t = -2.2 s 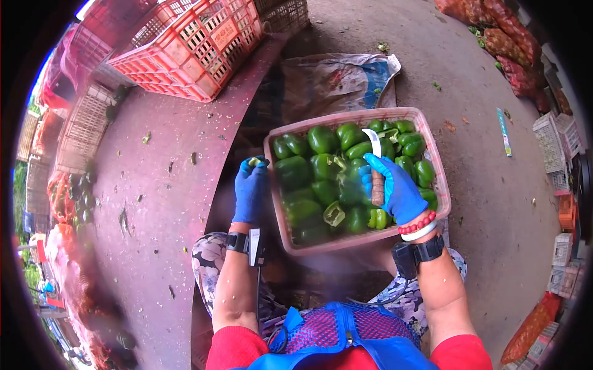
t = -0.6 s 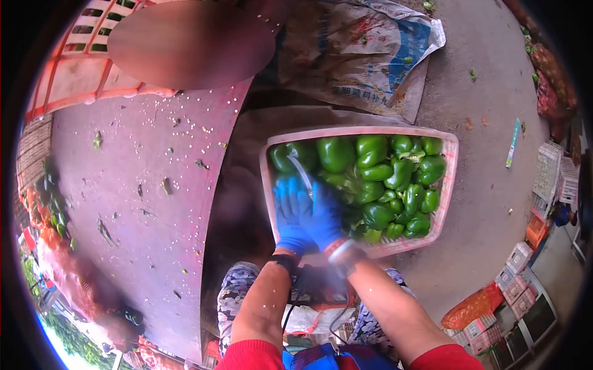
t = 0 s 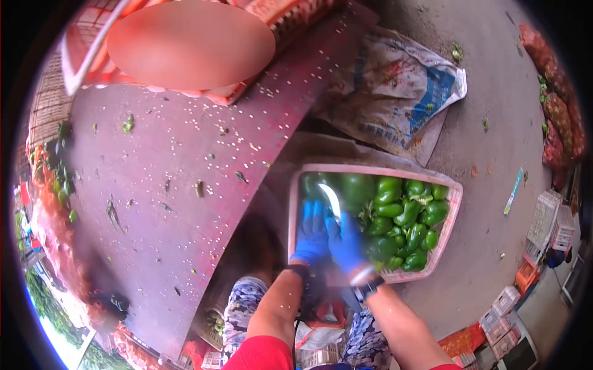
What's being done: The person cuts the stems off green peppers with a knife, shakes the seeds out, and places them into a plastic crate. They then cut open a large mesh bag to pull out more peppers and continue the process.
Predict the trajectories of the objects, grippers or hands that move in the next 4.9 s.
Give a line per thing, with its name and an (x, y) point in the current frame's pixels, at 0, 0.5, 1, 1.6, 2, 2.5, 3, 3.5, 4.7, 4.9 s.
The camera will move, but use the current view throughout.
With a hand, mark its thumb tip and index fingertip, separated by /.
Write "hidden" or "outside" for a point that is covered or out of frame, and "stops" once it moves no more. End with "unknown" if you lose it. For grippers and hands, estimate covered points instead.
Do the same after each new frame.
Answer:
curved knife with wooden handle: (337, 213) (220, 124) (239, 107) stops
left hand: (334, 231)/(329, 211) (311, 235)/(324, 230) (319, 221)/(316, 214) (334, 215)/(321, 207) (338, 194)/(328, 191) (344, 199)/(330, 189) (395, 215)/(407, 194) (398, 214)/(408, 192) (352, 274)/(362, 252) (334, 268)/(342, 251)
right hand: (329, 221)/(335, 209) (227, 141)/(219, 111) (339, 218)/(341, 209) (340, 213)/(351, 203) (348, 189)/(355, 182) (363, 207)/(373, 196) (405, 191)/(423, 182) (414, 197)/(430, 183) (382, 268)/(399, 250) (341, 266)/(346, 254)

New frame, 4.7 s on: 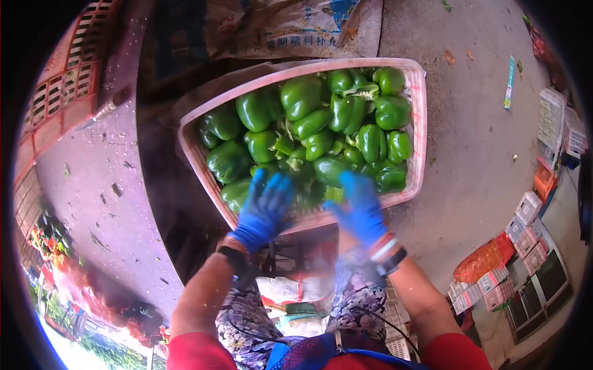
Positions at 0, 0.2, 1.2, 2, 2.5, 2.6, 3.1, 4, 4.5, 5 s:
curved knife with wooden handle: (107, 106) (107, 106) (107, 106) (107, 106) (107, 106) (107, 106) (112, 120) (113, 235) (112, 242) (113, 245)
large red mesh bag of peppers: (88, 296) (88, 296) (88, 296) (88, 296) (88, 296) (88, 296) (88, 296) (88, 296) (97, 297) (103, 295)
left hand: (296, 218)/(296, 188) (281, 213)/(283, 191) (346, 197)/(341, 154) (296, 219)/(285, 181) (154, 285)/(146, 290) (155, 286)/(150, 290) (164, 291)/(152, 293) (131, 309)/(132, 307) (125, 308)/(123, 311) (126, 308)/(128, 309)
right hand: (328, 203)/(345, 173) (290, 208)/(291, 193) (388, 176)/(407, 141) (384, 190)/(406, 138) (113, 166)/(92, 139) (112, 134)/(96, 105) (118, 142)/(113, 127) (117, 247)/(115, 241) (114, 253)/(113, 248) (115, 255)/(112, 249)

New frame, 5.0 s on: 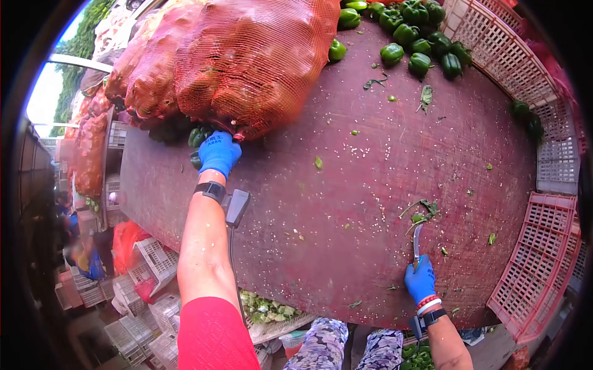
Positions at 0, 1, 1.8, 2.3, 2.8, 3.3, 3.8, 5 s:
curved knife with wooden handle: (416, 256) (445, 228) (358, 162) (381, 264) (343, 177) (444, 253) (439, 198) (360, 283)
large red mesh bag of peppers: (258, 65) (333, 101) stops
green plastic tie string: hidden hidden (350, 155) (342, 202) (321, 207) (401, 198) (373, 171) (339, 231)
left hand: (236, 139)/(228, 138) (366, 149)/(354, 150) (343, 197)/(341, 206) (348, 257)/(341, 268) (309, 251)/(312, 252) (353, 177)/(353, 170) (389, 204)/(376, 204) (337, 289)/(340, 284)
right hand: (412, 266)/(418, 263) (441, 240)/(437, 234) (341, 175)/(340, 173) (367, 270)/(367, 268) (346, 178)/(342, 152) (418, 264)/(418, 250) (416, 205)/(423, 179) (362, 285)/(364, 281)

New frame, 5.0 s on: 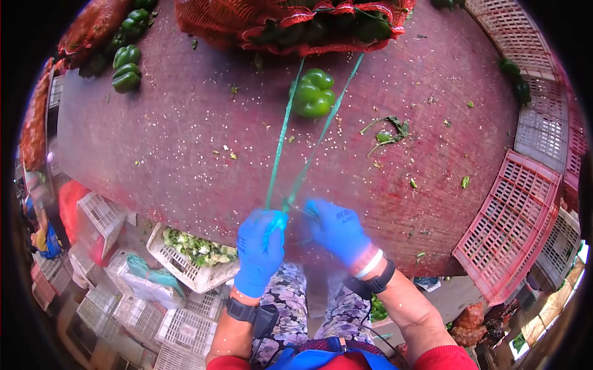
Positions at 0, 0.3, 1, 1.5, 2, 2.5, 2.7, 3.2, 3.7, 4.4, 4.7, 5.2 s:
curved knife with wooden handle: (310, 215) (314, 222) (379, 20) (443, 240) (449, 271) (411, 241) (304, 127) outside (422, 312) (313, 113) (290, 72) (408, 118)
large red mesh bag of peppers: (292, 18) (292, 18) (292, 18) (292, 18) outside outside outside outside outside outside outside (278, 4)
green plastic tie string: (281, 143) (296, 152) (271, 135) (318, 88) (318, 88) (210, 132) (249, 188) (241, 223) (334, 171) (134, 80) (115, 93) (160, 111)
green bell pepper: (313, 92) (313, 92) (313, 92) (313, 92) (313, 92) (313, 92) (313, 92) (313, 92) (313, 92) (313, 92) (313, 92) (419, 130)
left hand: (280, 224)/(283, 217) (298, 243)/(297, 240) (260, 251)/(256, 233) (211, 158)/(219, 144) (226, 31)/(241, 30) (199, 174)/(221, 192) (249, 266)/(264, 268) (225, 167)/(218, 150) (246, 81)/(277, 71) (61, 121)/(78, 100) (72, 136)/(75, 129) (265, 52)/(269, 53)
right hand: (313, 218)/(315, 212) (318, 230)/(323, 226) (359, 26)/(369, 12) (429, 240)/(425, 237) (440, 269)/(438, 259) (388, 242)/(383, 226) (271, 149)/(274, 125) (186, 46)/(187, 68) (398, 324)/(371, 322) (286, 128)/(282, 113) (271, 73)/(280, 56) (387, 110)/(387, 97)

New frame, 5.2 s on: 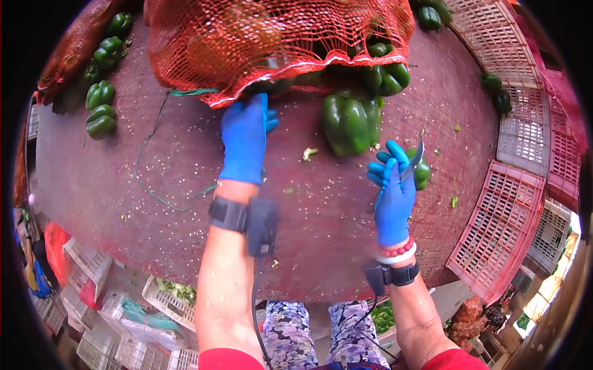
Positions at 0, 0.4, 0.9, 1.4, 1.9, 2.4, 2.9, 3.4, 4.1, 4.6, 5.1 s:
curved knife with wooden handle: (410, 167) (342, 146) (305, 123) (306, 123) (362, 225) (440, 330) (386, 339) (319, 361) (266, 242) (271, 253) (271, 253)
large red mesh bag of peppers: (273, 39) (283, 46) (280, 48) (282, 46) (146, 93) stops
green plastic tie string: (141, 166) (141, 166) (141, 166) (141, 166) (327, 176) (331, 182) (342, 324) (298, 354) (309, 325) (255, 341) (255, 341)
stool with white and orange sack cushion: hidden hidden hidden hidden hidden hidden (270, 332) (270, 332) (270, 332) (273, 336) (294, 361)
left hand: (259, 99)/(261, 97) (252, 103)/(262, 102) (234, 89)/(251, 94) (236, 89)/(253, 99) (295, 157)/(310, 161) (370, 244)/(373, 238) outside/(347, 368) outside/(329, 360) outside (297, 338)/(302, 325) (311, 368)/(310, 356)
right hand: (391, 162)/(388, 145) (341, 150)/(345, 121) (305, 94)/(297, 96) (307, 83)/(298, 92) (347, 235)/(347, 239) (425, 332)/(427, 332) (378, 356)/(370, 348) outside (271, 244)/(255, 226) (255, 344)/(236, 343) (282, 367)/(275, 360)

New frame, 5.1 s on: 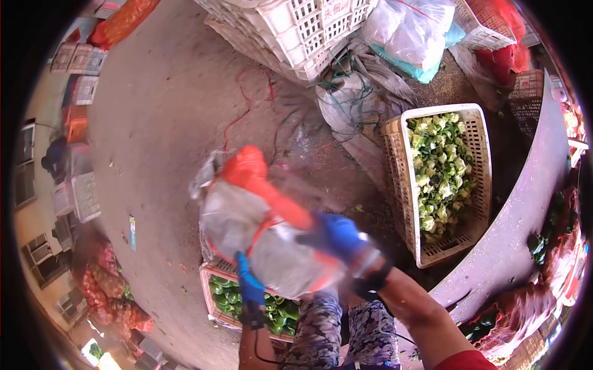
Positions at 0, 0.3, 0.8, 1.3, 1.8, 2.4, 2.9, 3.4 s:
green plastic tie string: (278, 139) (278, 139) (278, 139) (276, 143) (276, 151) (267, 139) (264, 138) (308, 107)
stool with white and orange sack cushion: (264, 229) (231, 224) (237, 229) (243, 231) (248, 234) (251, 237) (253, 245) (246, 245)
red plastic string: (246, 102) (246, 102) (246, 102) (246, 102) (246, 102) (246, 102) (252, 126) (294, 105)
left hand: (240, 254)/(253, 247) (211, 249)/(219, 250) (211, 249)/(217, 258) (218, 260)/(219, 263) (222, 265)/(218, 268) (226, 268)/(222, 272) (226, 272)/(221, 273) (222, 270)/(216, 269)
right hand: (300, 239)/(312, 222) (259, 228)/(265, 213) (259, 167)/(256, 151) (284, 77)/(283, 82) (284, 145)/(281, 143) (256, 118)/(251, 115) (277, 131)/(276, 129) (328, 92)/(329, 90)

